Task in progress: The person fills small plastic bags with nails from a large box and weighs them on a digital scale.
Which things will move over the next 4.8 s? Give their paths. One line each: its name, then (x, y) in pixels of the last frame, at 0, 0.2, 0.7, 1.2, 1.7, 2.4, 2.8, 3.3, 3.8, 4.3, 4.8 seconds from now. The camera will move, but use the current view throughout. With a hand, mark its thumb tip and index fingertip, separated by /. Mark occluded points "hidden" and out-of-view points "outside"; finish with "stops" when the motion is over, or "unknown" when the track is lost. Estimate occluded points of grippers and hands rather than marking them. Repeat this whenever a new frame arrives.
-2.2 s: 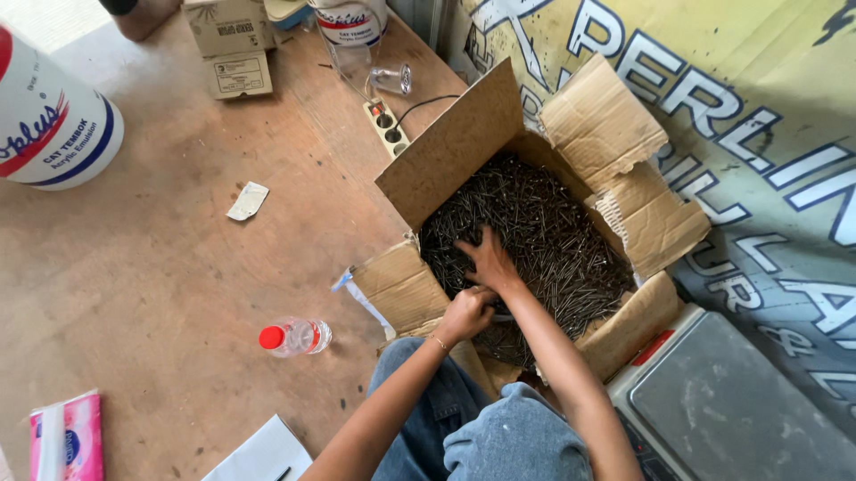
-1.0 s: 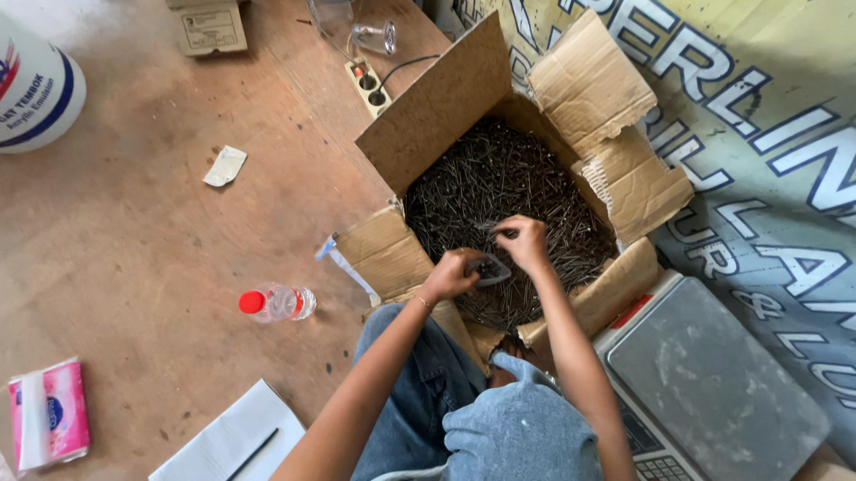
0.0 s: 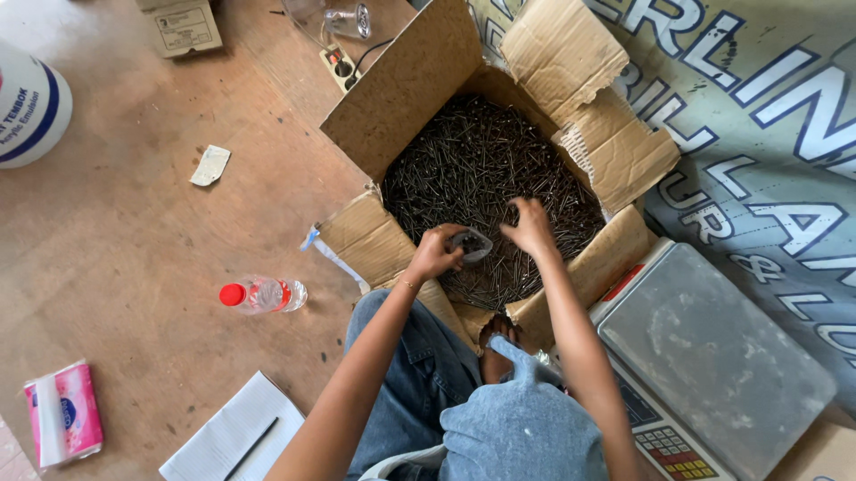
bunch of nails: hidden hidden hidden hidden (515, 171) (498, 230) (474, 246) hidden hidden hidden hidden
right hand: (501, 226)/(509, 204) (496, 219)/(516, 184) (504, 186)/(513, 134) (504, 186)/(513, 142) (506, 178)/(512, 161) (499, 241)/(504, 223) (482, 254)/(475, 246) (488, 246)/(496, 248) (492, 253)/(493, 259) (489, 264)/(496, 270) (477, 227)/(481, 218)

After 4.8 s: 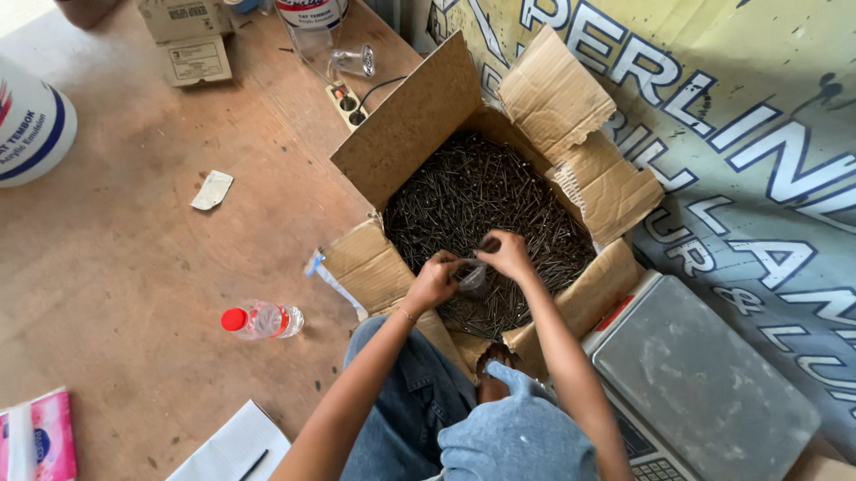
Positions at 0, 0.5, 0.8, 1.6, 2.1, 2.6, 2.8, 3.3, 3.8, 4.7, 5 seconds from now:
bunch of nails: hidden hidden hidden hidden (478, 244) (504, 242) (495, 250) (467, 269) (470, 271) hidden hidden
right hand: (476, 256)/(481, 247) (438, 250)/(457, 213) (441, 246)/(459, 213) (455, 251)/(454, 225) (469, 253)/(468, 243) (500, 246)/(500, 236) (492, 255)/(493, 245) (481, 277)/(474, 273) (483, 283)/(483, 271) (490, 286)/(481, 280) (485, 250)/(482, 242)

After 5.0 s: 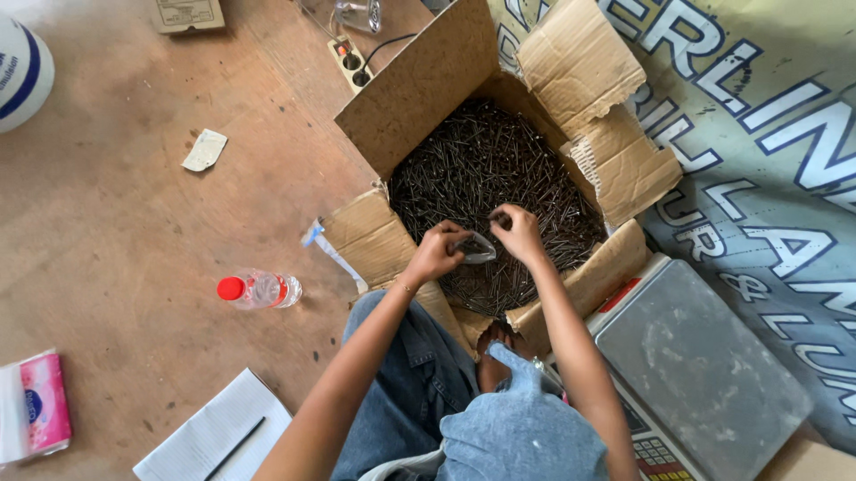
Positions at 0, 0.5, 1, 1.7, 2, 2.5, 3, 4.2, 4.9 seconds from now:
bunch of nails: hidden hidden hidden (496, 207) (489, 233) (471, 242) hidden hidden hidden
right hand: (492, 226)/(489, 217) (471, 210)/(461, 184) (476, 194)/(460, 193) (497, 212)/(500, 203) (486, 242)/(490, 233) (485, 253)/(478, 251) (491, 248)/(497, 232) (489, 250)/(492, 247) (479, 279)/(492, 251)

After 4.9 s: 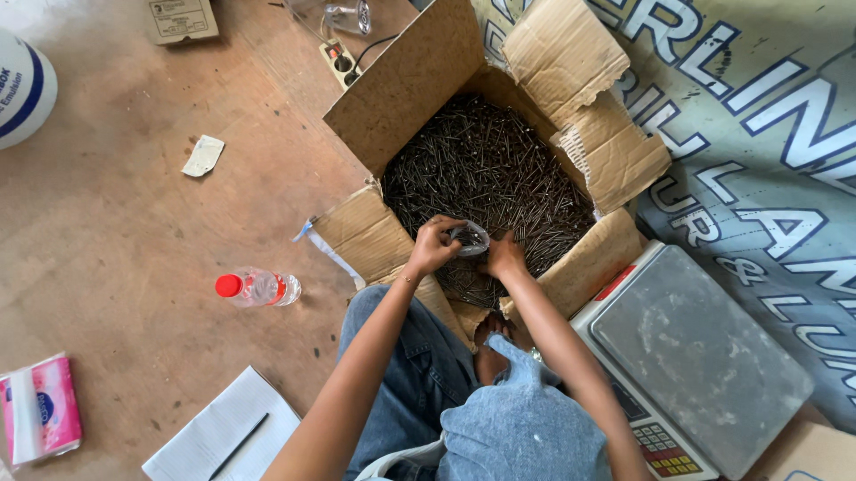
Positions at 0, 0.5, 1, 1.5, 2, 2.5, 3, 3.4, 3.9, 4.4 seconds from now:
bunch of nails: hidden hidden (495, 222) (473, 236) (470, 235) (475, 239) (475, 240) (476, 237) (470, 238) hidden
right hand: (474, 273)/(487, 244) (501, 268)/(498, 257) (496, 233)/(495, 217) (477, 246)/(470, 236) (478, 240)/(476, 233) (476, 246)/(482, 234) (469, 252)/(483, 245) (478, 249)/(486, 244) (481, 245)/(480, 240) (475, 238)/(474, 233)

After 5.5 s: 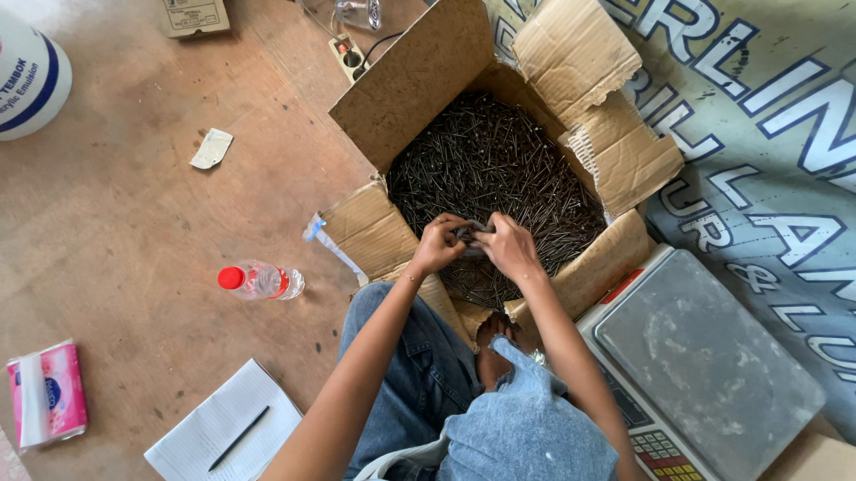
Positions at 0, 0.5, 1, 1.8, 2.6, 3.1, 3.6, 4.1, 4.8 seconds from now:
small clear plastic bag of nails: (471, 240) (473, 242) (559, 272) (684, 384) (694, 337) (691, 342) stops
left hand: (459, 243)/(471, 222) (456, 235)/(465, 221) (556, 254)/(571, 238) (701, 366)/(701, 370) (647, 326)/(653, 334) (631, 335)/(654, 327) (640, 341)/(662, 334) (579, 309)/(584, 282) (452, 256)/(460, 196)
right hand: (480, 246)/(481, 240) (490, 242)/(490, 244) (594, 274)/(606, 281) (739, 421)/(749, 400) (673, 364)/(679, 358) (676, 371)/(688, 364) (690, 384)/(701, 376) (582, 315)/(593, 316) (461, 242)/(468, 212)

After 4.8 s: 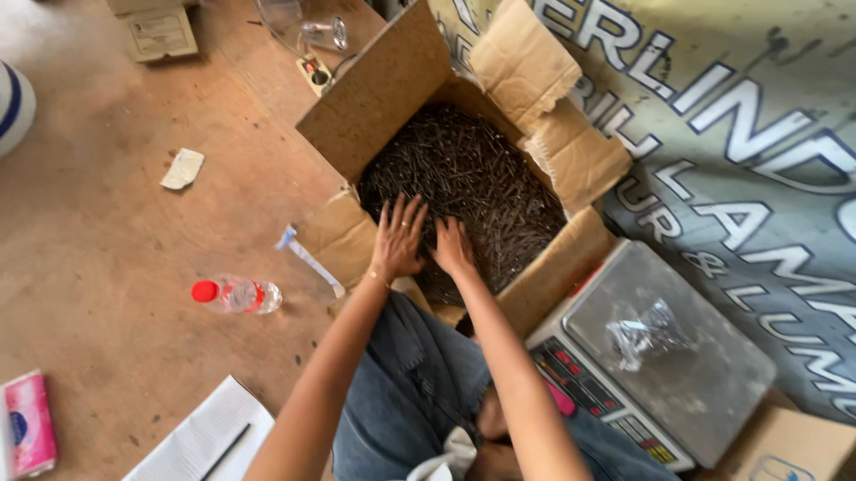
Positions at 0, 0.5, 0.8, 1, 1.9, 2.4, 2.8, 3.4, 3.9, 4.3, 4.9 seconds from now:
bunch of nails: hidden hidden (449, 241) (456, 239) (634, 337) (659, 357) (667, 361) (676, 358) (676, 366) stops
left hand: (422, 263)/(426, 205) (427, 266)/(430, 204) (433, 267)/(432, 203) (434, 268)/(432, 202) (576, 338)/(581, 325) (602, 338)/(610, 319) (599, 336)/(604, 319) (587, 332)/(598, 314) (570, 320)/(580, 292) (410, 256)/(401, 219) (426, 269)/(424, 216)
right hand: (431, 250)/(437, 220) (428, 219)/(441, 217) (448, 248)/(448, 234) (453, 245)/(456, 231) (626, 345)/(637, 333) (666, 372)/(670, 361) (668, 382)/(681, 368) (661, 381)/(663, 375) (613, 351)/(621, 347) (442, 268)/(435, 245) (439, 257)/(433, 249)

